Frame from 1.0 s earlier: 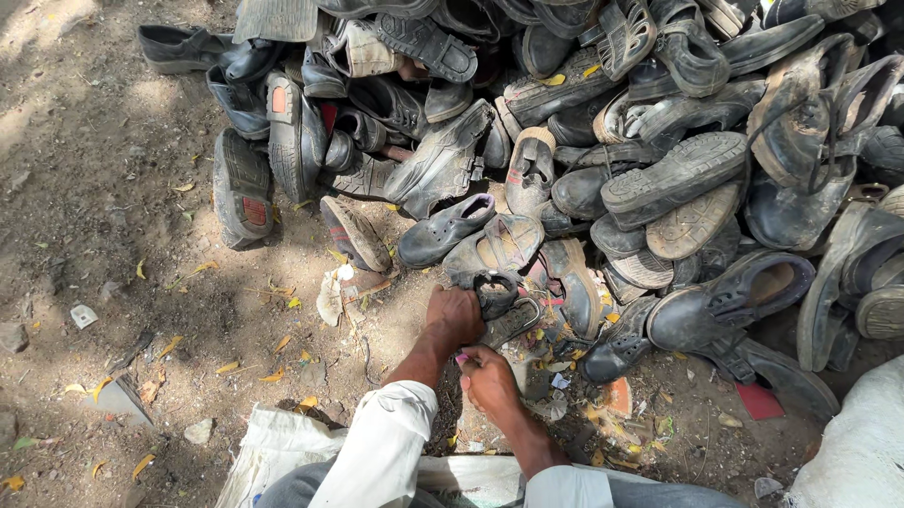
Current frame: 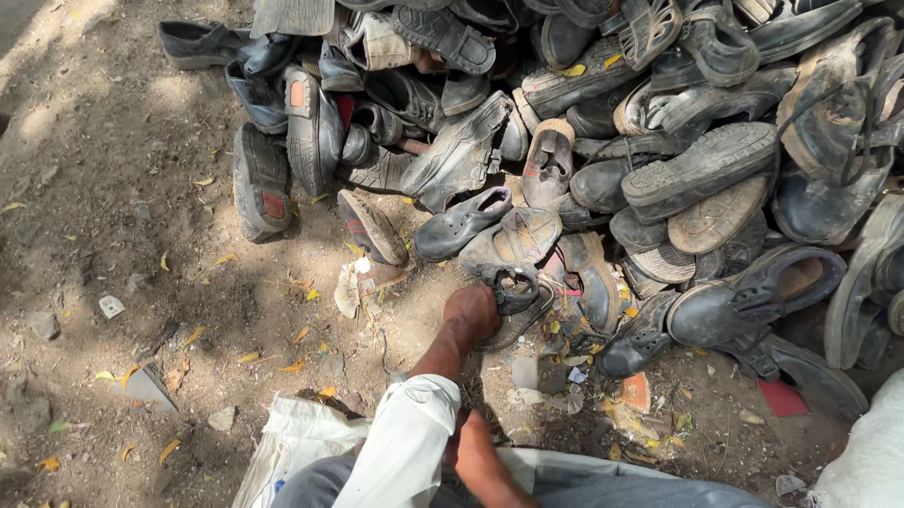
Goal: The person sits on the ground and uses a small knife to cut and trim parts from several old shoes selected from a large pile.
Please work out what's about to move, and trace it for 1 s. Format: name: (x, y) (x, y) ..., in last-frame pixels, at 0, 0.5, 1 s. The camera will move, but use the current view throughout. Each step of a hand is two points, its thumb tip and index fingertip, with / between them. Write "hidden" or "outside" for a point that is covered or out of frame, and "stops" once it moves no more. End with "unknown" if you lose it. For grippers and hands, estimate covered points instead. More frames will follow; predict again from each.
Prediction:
small knife with pink handle: (498, 367) (513, 373) (550, 367)
small black shoe upper: (513, 289) (388, 294) hidden
left hand: (491, 314)/(480, 313) (365, 314)/(356, 317) (88, 505)/(66, 499)
right hand: (466, 396)/(456, 394) (529, 399)/(521, 381) (557, 392)/(556, 369)

